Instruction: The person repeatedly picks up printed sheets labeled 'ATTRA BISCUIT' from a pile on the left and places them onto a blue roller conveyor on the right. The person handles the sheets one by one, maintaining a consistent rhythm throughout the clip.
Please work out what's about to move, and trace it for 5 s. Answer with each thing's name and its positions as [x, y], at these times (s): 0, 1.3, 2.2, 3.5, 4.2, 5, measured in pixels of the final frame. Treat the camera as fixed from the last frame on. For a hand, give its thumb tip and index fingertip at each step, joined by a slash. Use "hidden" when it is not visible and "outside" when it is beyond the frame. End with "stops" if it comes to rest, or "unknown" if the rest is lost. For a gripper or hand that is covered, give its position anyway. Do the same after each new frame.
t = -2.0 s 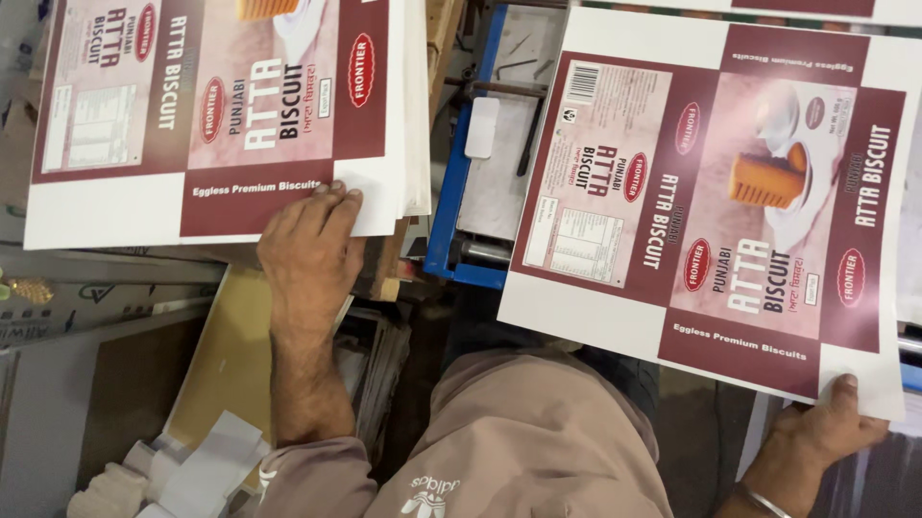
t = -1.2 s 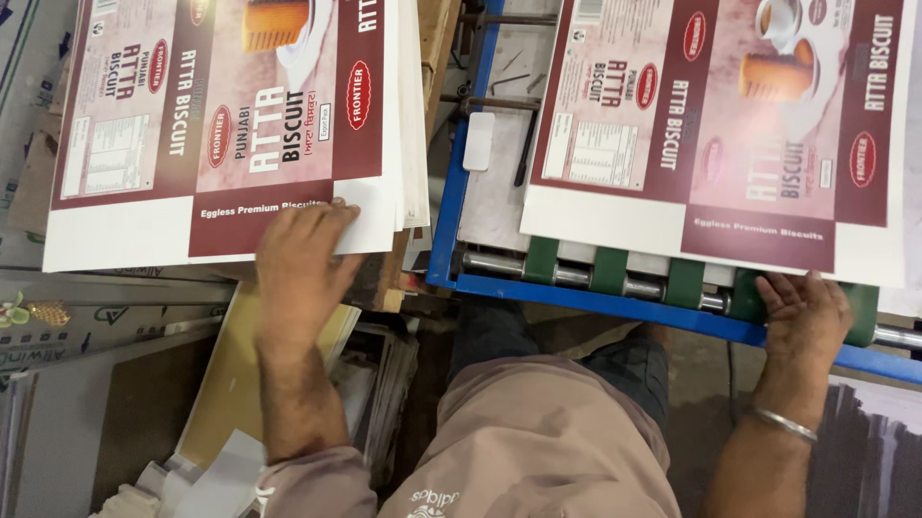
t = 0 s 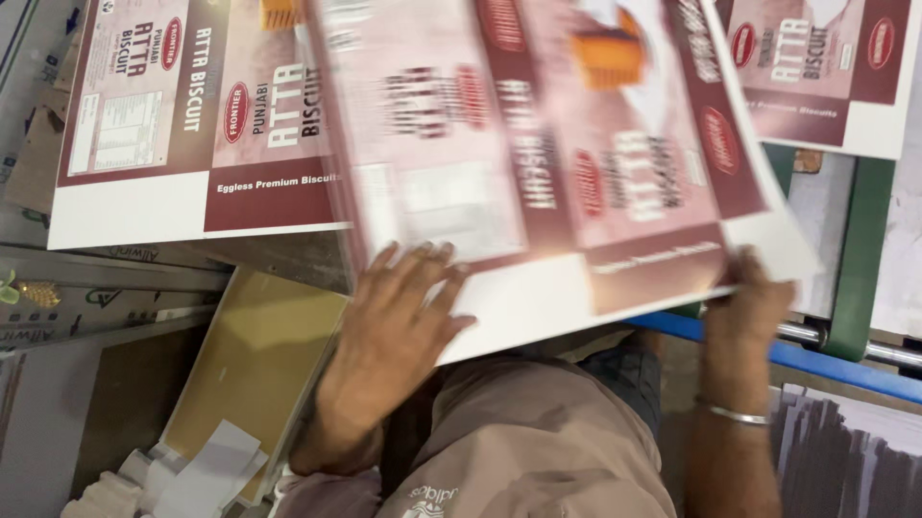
printed biscuit carton sheet: [540, 129] [731, 147] [732, 63] [732, 63] hidden hidden
printed biscuit carton sheet: [202, 94] [250, 80] [211, 91] [734, 171] [726, 145] [777, 61]
printed biscuit carton sheet: hidden hidden [357, 136] [237, 83] [237, 80] [222, 84]
left hand: [470, 315]/[458, 262] [363, 224]/[366, 193] [287, 192]/[276, 154] [371, 218]/[375, 184] [372, 220]/[370, 190] [285, 174]/[286, 144]
right hand: [746, 247]/[764, 224] [876, 291]/[895, 293] [723, 261]/[713, 242] [882, 346]/[897, 343] [871, 296]/[887, 299] [751, 272]/[743, 260]

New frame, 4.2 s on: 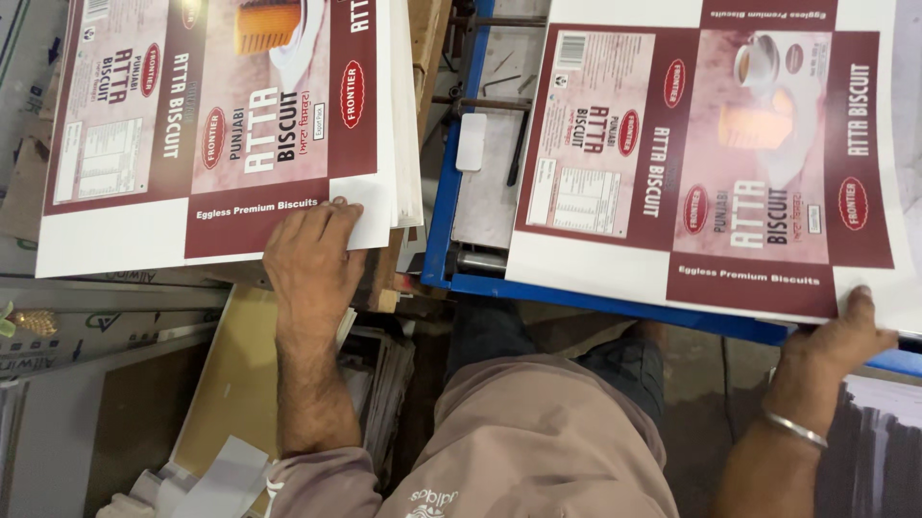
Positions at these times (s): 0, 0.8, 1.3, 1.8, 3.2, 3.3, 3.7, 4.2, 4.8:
printed biscuit carton sheet: [709, 151] [745, 78] [745, 78] hidden hidden hidden hidden hidden hidden
printed biscuit carton sheet: [219, 104] [205, 107] [421, 115] [709, 126] [721, 117] [722, 107] [718, 72] [718, 72] hidden
printed biscuit carton sheet: hidden [350, 148] [350, 148] [350, 148] [236, 102] [234, 102] [213, 110] [351, 127] [691, 126]
left hand: [361, 235]/[357, 206] [271, 192]/[271, 163] [547, 319]/[538, 254] [367, 223]/[363, 184] [372, 233]/[368, 202] [374, 237]/[367, 203] [296, 214]/[287, 188] [492, 269]/[495, 229] [382, 231]/[371, 191]
right hand: [862, 294]/[879, 297] [742, 274]/[734, 262] [617, 245]/[619, 216] [878, 273]/[907, 271] [859, 266]/[852, 257] [846, 267]/[829, 265] [759, 283]/[753, 274] [575, 288]/[559, 249] [840, 268]/[866, 265]

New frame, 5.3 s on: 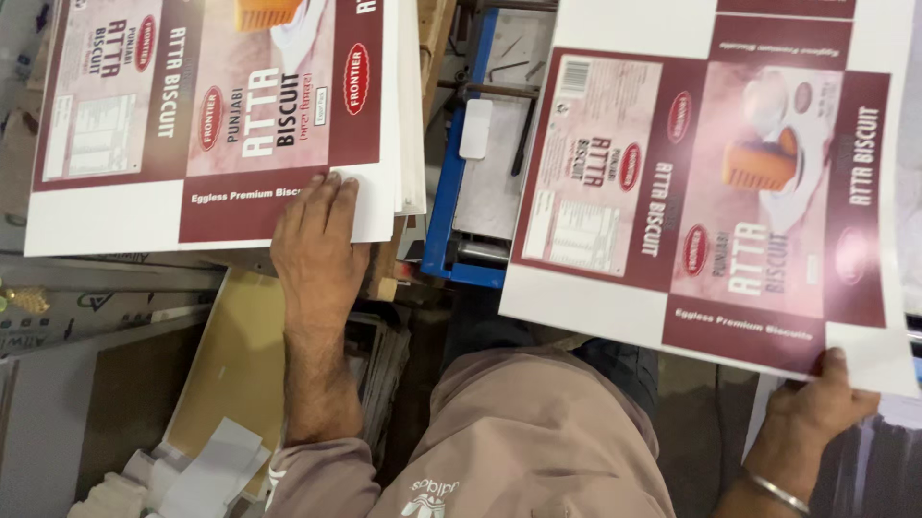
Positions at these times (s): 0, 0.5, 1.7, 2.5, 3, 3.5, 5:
printed biscuit carton sheet: [713, 194] [721, 145] [774, 66] hidden hidden hidden hidden
printed biscuit carton sheet: [216, 89] [222, 90] [423, 99] [721, 147] [708, 194] [719, 141] [851, 47]
printed biscuit carton sheet: hidden hidden [105, 97] [216, 90] [221, 90] [225, 97] [554, 169]
left hand: [354, 219]/[350, 184] [358, 221]/[353, 192] [558, 315]/[555, 245] [368, 227]/[361, 182] [346, 226]/[347, 188] [345, 230]/[352, 185] [476, 302]/[458, 243]
right hand: [839, 351]/[855, 340] [854, 293]/[868, 290] [602, 247]/[599, 217] [874, 307]/[900, 315] [856, 356]/[879, 336] [816, 279]/[817, 272] [768, 257]/[786, 228]

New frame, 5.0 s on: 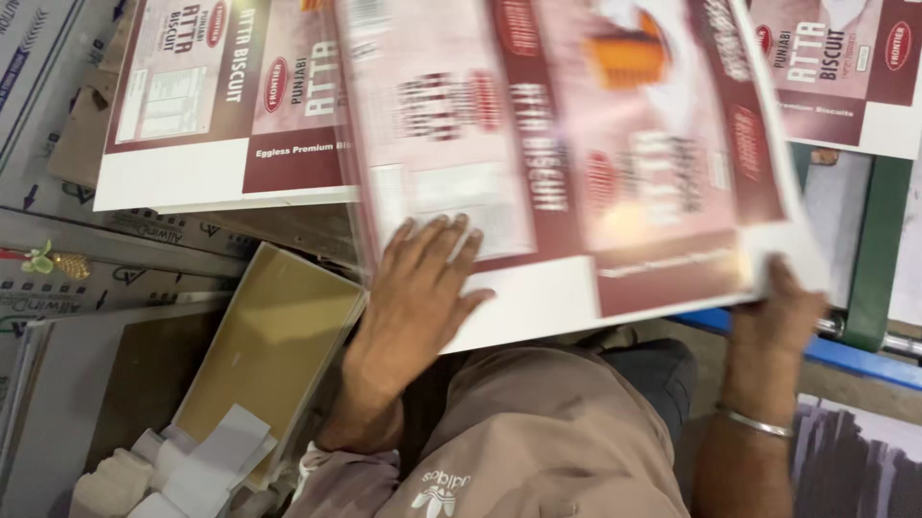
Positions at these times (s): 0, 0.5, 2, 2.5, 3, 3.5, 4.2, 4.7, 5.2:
printed biscuit carton sheet: [569, 137] [732, 163] [798, 60] [798, 60] [798, 60] hidden hidden hidden hidden
printed biscuit carton sheet: [230, 72] [230, 72] [260, 84] [342, 98] [613, 125] [728, 148] [730, 139] [745, 82] [745, 82]
printed biscuit carton sheet: hidden hidden hidden [115, 101] [115, 101] [256, 83] [268, 84] [270, 83] [268, 98]
left hand: [489, 291]/[471, 233] [378, 198]/[378, 163] [344, 205]/[339, 175] [454, 225]/[452, 175] [452, 260]/[436, 208] [377, 207]/[379, 177] [368, 205]/[364, 177] [370, 220]/[368, 180] [345, 211]/[345, 164]
right hand: [772, 253]/[788, 225] [871, 309]/[895, 296] [790, 313]/[783, 302] [585, 272]/[571, 240] [796, 244]/[816, 217] [879, 294]/[896, 297] [866, 281]/[887, 280] [830, 260]/[820, 255] [713, 256]/[702, 239]

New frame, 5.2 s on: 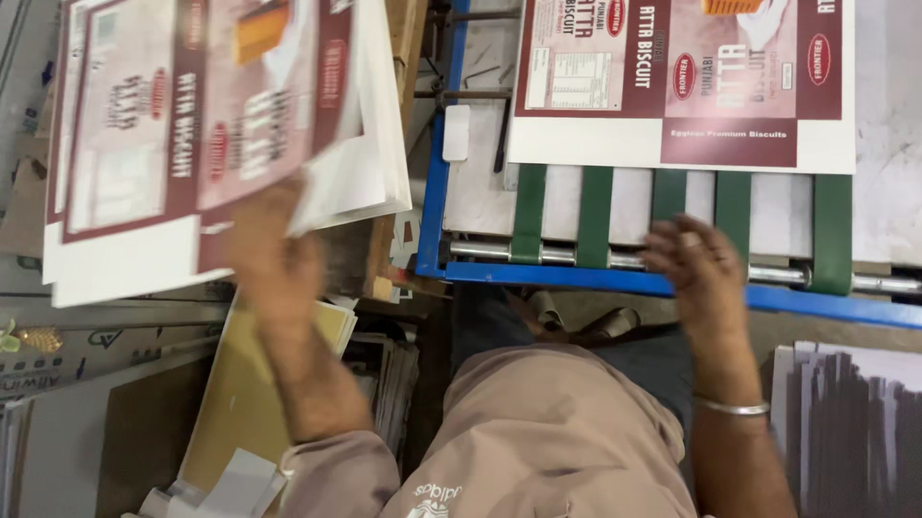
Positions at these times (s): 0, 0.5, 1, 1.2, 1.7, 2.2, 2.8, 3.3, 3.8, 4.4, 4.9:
printed biscuit carton sheet: [213, 127] [467, 141] [704, 123] [696, 137] [691, 152] [693, 94] [683, 49] [683, 49] [683, 49] [683, 49] hidden
printed biscuit carton sheet: hidden [138, 109] [138, 109] [201, 109] [206, 112] [214, 109] [229, 122] [510, 94] [687, 116] [661, 176] [678, 112]
left hand: [306, 228]/[299, 182] [493, 300]/[474, 237] [352, 212]/[348, 180] [352, 213]/[348, 186] [346, 215]/[347, 192] [359, 229]/[350, 199] [321, 205]/[306, 192] [511, 372]/[512, 319] [557, 451]/[570, 420] [545, 404]/[548, 382] [435, 273]/[412, 253]
right hand: [687, 233]/[677, 217] [678, 227]/[687, 201] [878, 242]/[880, 230] [872, 275]/[887, 266] [863, 295]/[888, 282] [857, 215]/[869, 212] [691, 232]/[687, 215] [737, 210]/[754, 185] [871, 262]/[898, 265] [854, 339]/[872, 319] [880, 255]/[883, 245]

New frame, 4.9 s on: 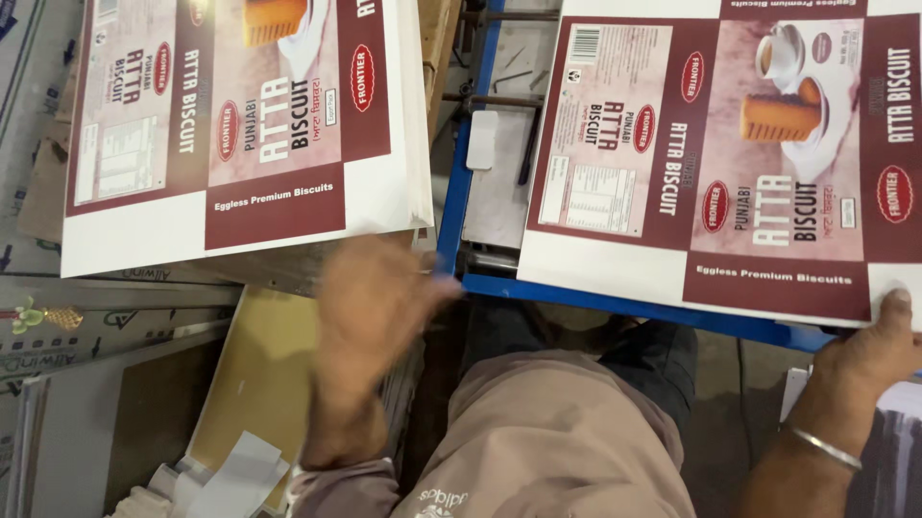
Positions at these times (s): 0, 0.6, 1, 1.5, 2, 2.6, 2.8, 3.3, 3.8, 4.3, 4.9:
printed biscuit carton sheet: [728, 155] [725, 86] [725, 86] [725, 86] [725, 86] hidden hidden hidden hidden hidden hidden
printed biscuit carton sheet: [238, 104] [222, 106] [271, 111] [551, 129] [721, 148] [717, 166] [722, 142] [775, 61] stops
printed biscuit carton sheet: hidden hidden [51, 149] [51, 149] [219, 101] [232, 94] [232, 102] [229, 99] [281, 100] [554, 120] [736, 152]
left hand: [445, 286]/[424, 265] [356, 248]/[352, 200] [410, 226]/[409, 188] [458, 292]/[443, 239] [356, 220]/[361, 192] [343, 224]/[350, 189] [347, 227]/[351, 193] [346, 243]/[351, 195] [404, 232]/[413, 180] [453, 267]/[433, 212] [365, 219]/[360, 186]
right hand: [898, 294]/[901, 283] [812, 276]/[797, 268] [652, 268]/[636, 243] [770, 233]/[788, 208] [891, 289]/[882, 284] [856, 339]/[881, 328] [870, 291]/[887, 284] [823, 271]/[814, 266] [645, 268]/[630, 237] [766, 243]/[785, 219] [899, 303]/[898, 288]

